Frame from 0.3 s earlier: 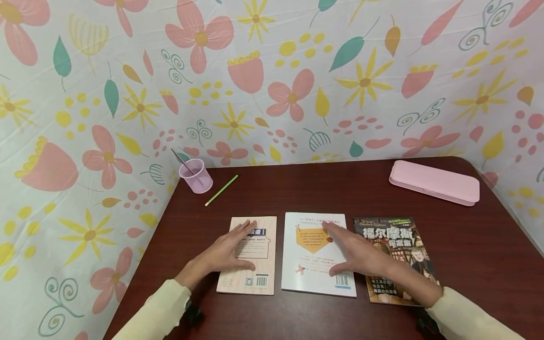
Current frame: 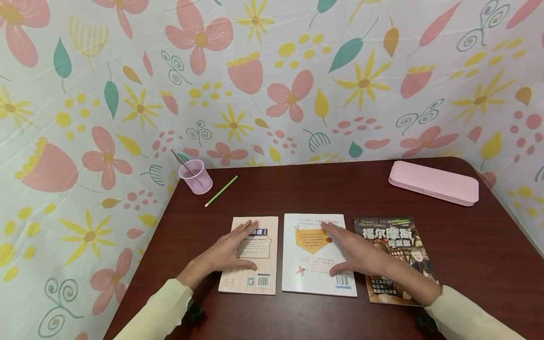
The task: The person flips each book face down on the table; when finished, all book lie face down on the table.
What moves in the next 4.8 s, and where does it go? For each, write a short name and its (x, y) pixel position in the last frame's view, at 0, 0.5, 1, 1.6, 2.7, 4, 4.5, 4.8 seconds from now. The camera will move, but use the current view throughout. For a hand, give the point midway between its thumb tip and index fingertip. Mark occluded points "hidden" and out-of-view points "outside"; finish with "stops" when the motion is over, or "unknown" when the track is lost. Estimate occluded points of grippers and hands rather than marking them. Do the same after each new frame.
right hand: (333, 249) (333, 248) (333, 249) (333, 249) (333, 249) (390, 213) (401, 217) (405, 217)

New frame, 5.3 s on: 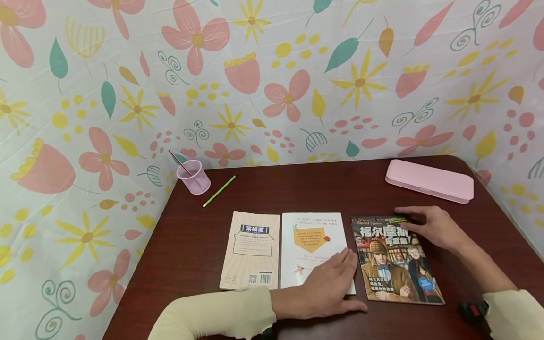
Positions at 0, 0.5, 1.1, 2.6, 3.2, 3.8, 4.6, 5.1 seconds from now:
dark Sherlock Holmes book: (395, 257) (395, 257) (395, 257) (395, 254) (398, 255) (399, 254) (398, 246) (402, 238)
left hand: (371, 281) (379, 283) (380, 279) (380, 262) (384, 272) (384, 275) (381, 268) (388, 268)
right hand: (406, 218) (407, 220) (407, 220) (408, 219) (408, 219) (408, 218) (424, 211) (431, 209)

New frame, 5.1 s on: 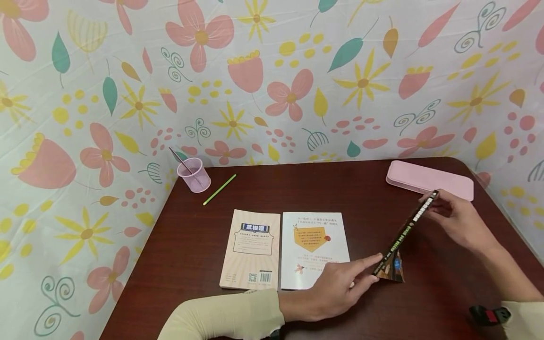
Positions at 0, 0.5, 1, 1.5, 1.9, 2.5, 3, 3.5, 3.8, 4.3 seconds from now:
dark Sherlock Holmes book: (403, 239) (412, 233) (413, 230) (411, 231) (405, 234) (407, 241) (408, 247) (405, 251) stops
left hand: (389, 268) (388, 270) (383, 266) (380, 265) (376, 266) (380, 274) (386, 283) (391, 291) (393, 292) (394, 297)
right hand: (432, 210) (438, 205) (439, 201) (440, 199) (437, 201) (436, 206) (427, 212) (422, 212) (416, 211) (410, 211)

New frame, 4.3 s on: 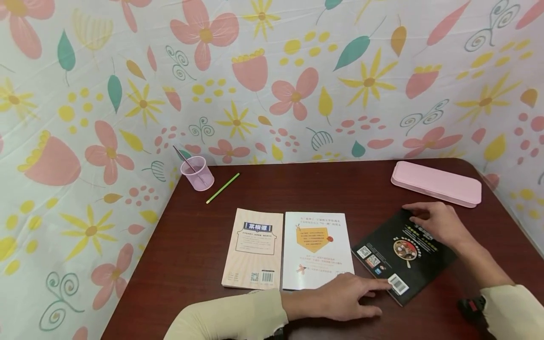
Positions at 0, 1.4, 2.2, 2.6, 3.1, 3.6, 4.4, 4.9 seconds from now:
dark Sherlock Holmes book: (407, 253) (407, 254) (408, 254) (405, 255) (399, 256) (397, 257) (393, 258) (391, 258)
left hand: (397, 300) (378, 255) (382, 254) (382, 256) (378, 267) (378, 272) (376, 276) (375, 279)
right hand: (415, 213) (444, 244) (446, 248) (445, 245) (437, 237) (428, 232) (420, 229) (416, 227)

